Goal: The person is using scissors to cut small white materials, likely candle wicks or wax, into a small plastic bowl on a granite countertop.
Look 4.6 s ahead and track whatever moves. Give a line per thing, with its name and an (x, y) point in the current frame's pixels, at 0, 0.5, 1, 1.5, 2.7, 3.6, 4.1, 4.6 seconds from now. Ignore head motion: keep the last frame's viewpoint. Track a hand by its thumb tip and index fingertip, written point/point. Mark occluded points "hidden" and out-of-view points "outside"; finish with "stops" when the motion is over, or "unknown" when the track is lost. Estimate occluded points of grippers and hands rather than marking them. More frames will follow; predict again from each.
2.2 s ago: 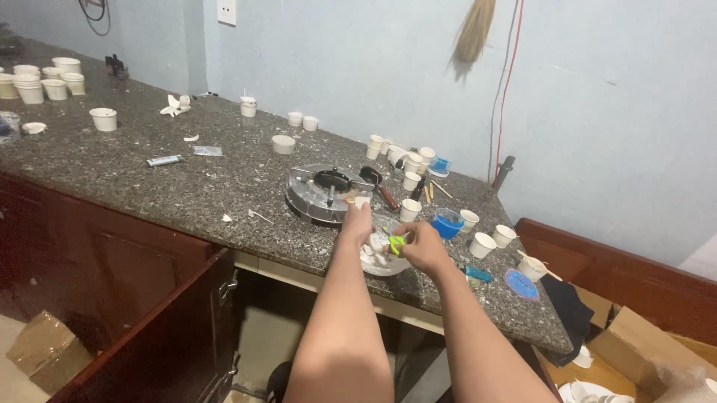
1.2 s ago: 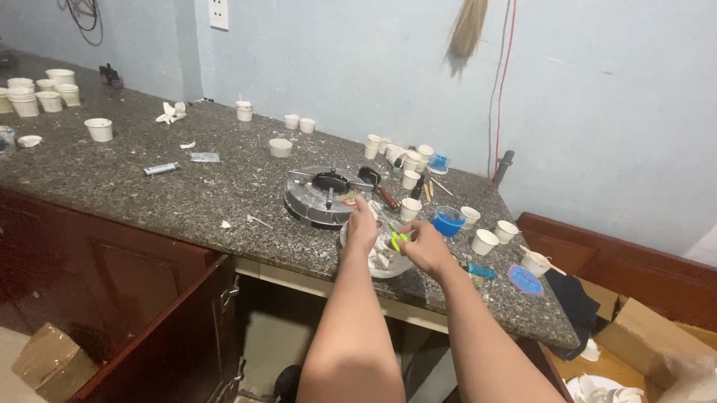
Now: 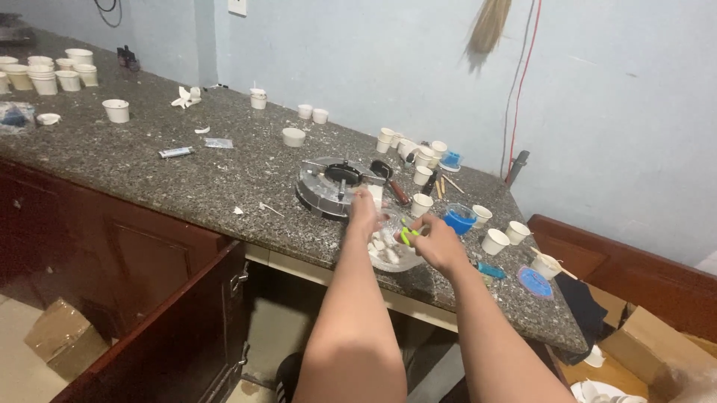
green-handled scissors: (404, 232) (407, 237) (417, 240) (405, 240) (412, 241) (402, 233) (451, 188) (608, 65)
white wax piece: (375, 196) (380, 199) (378, 199) (380, 197) (371, 195) (381, 199) (375, 179) (379, 125)
left hand: (362, 191)/(367, 196) (389, 203)/(380, 205) (365, 190)/(374, 201) (387, 205)/(381, 211) (375, 199)/(371, 205) (381, 193)/(381, 210) (365, 175)/(380, 182) (366, 125)/(390, 125)
right hand: (404, 240)/(409, 234) (408, 246)/(407, 238) (416, 249)/(419, 240) (410, 249)/(408, 237) (411, 250)/(410, 239) (399, 241)/(407, 232) (450, 187)/(442, 190) (640, 42)/(610, 24)

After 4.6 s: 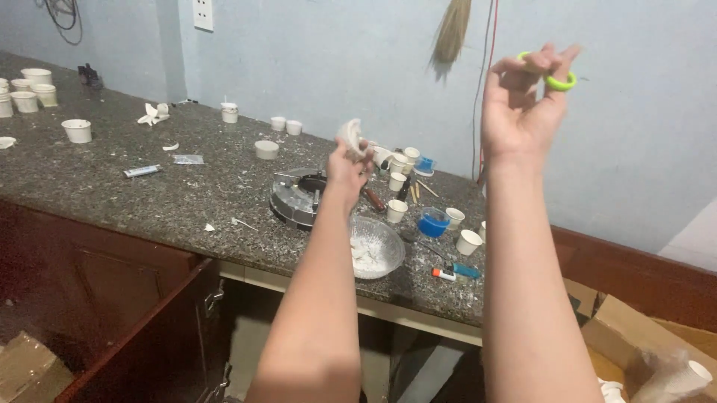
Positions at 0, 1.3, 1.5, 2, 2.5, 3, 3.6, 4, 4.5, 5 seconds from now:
green-handled scissors: (553, 76) (377, 236) (381, 238) (376, 243) (387, 243) (390, 242) (390, 245) (393, 245) (387, 244) (388, 250)
white wax piece: (353, 137) (351, 199) (350, 206) (362, 209) (353, 204) (365, 214) (356, 203) (361, 210) (366, 208) (370, 208)
left hand: (340, 137)/(363, 137) (345, 196)/(346, 203) (339, 201)/(344, 209) (350, 193)/(355, 207) (355, 201)/(348, 209) (349, 195)/(360, 210) (362, 205)/(354, 210) (359, 206)/(366, 209) (349, 188)/(359, 200) (362, 194)/(369, 192)
right hand: (577, 56)/(553, 40) (379, 247)/(379, 233) (382, 248)/(382, 234) (374, 253)/(385, 242) (388, 251)/(388, 239) (383, 254)/(398, 242) (387, 253)/(388, 239) (393, 254)/(393, 243) (382, 252)/(393, 243) (381, 261)/(388, 248)

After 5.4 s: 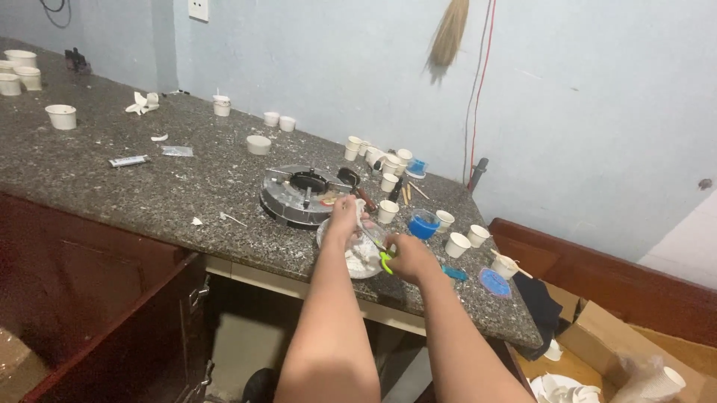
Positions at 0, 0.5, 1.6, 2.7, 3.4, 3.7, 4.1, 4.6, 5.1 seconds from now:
white wax piece: (360, 209) (360, 210) (370, 219) (362, 216) (357, 213) (365, 214) (359, 225) (350, 218) (359, 221)
left hand: (351, 197)/(353, 199) (366, 197)/(361, 201) (377, 216)/(366, 212) (363, 211)/(362, 217) (355, 196)/(350, 210) (381, 224)/(372, 221) (355, 207)/(355, 219) (342, 208)/(342, 213) (356, 214)/(351, 214)

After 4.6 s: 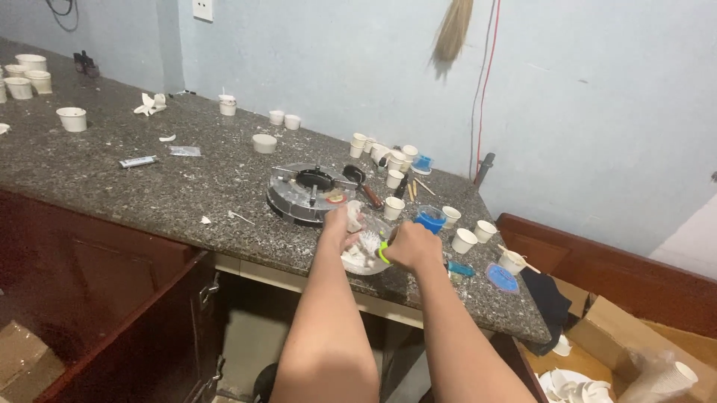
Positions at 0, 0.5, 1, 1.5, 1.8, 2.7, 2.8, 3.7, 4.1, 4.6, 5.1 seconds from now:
white wax piece: (354, 215) (362, 218) (351, 216) (360, 216) (368, 221) (360, 219) (361, 217) (365, 222) (357, 219) (361, 220) (366, 226)
left hand: (345, 205)/(346, 210) (360, 211)/(355, 211) (348, 206)/(344, 203) (352, 208)/(349, 206) (365, 211)/(362, 208) (352, 201)/(348, 206) (354, 202)/(344, 207) (366, 209)/(359, 209) (360, 202)/(347, 214) (359, 202)/(343, 211) (365, 205)/(361, 214)

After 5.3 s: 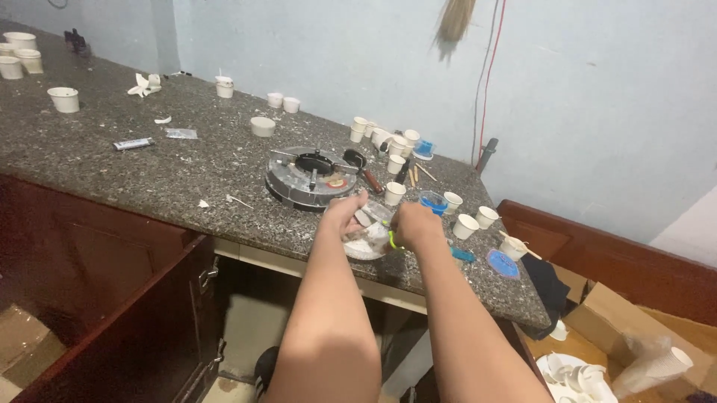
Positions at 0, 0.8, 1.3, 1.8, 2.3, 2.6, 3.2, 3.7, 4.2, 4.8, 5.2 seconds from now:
green-handled scissors: (390, 235) (388, 237) (388, 240) (387, 224) (385, 237) (385, 235) (386, 235) (377, 238) (371, 223) (382, 235) (370, 234)
white wax piece: (363, 215) (356, 203) (364, 209) (367, 208) (363, 199) (363, 199) (366, 203) (360, 200) (356, 204) (357, 199) (354, 198)
left hand: (366, 195)/(353, 205) (362, 192)/(347, 201) (367, 198)/(356, 206) (369, 191)/(359, 199) (353, 185)/(350, 192) (359, 184)/(351, 190) (363, 190)/(357, 191) (361, 193)/(352, 190) (355, 193)/(345, 192) stops
right hand: (398, 236)/(391, 234) (394, 240)/(391, 237) (393, 240)/(389, 238) (377, 233)/(384, 238) (384, 243)/(387, 237) (389, 240)/(391, 234) (391, 236)/(391, 235) (383, 236)/(387, 235) (371, 235)/(377, 235) (385, 238)/(391, 235) (372, 242)/(385, 233)

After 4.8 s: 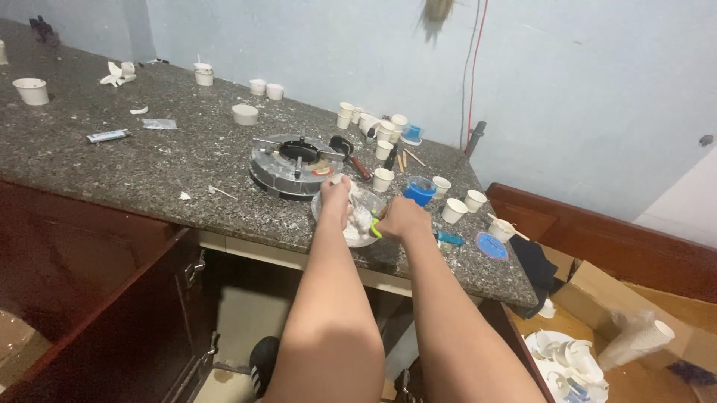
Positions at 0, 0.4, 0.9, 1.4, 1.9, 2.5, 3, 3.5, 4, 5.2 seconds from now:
right hand: (378, 227)/(383, 224) (364, 231)/(377, 222) (380, 221)/(381, 219) (383, 228)/(385, 220) (385, 231)/(384, 226) (387, 227)/(383, 225) (365, 238)/(378, 231) (382, 225)/(383, 224) (378, 228)/(383, 221) (387, 224)/(385, 222)

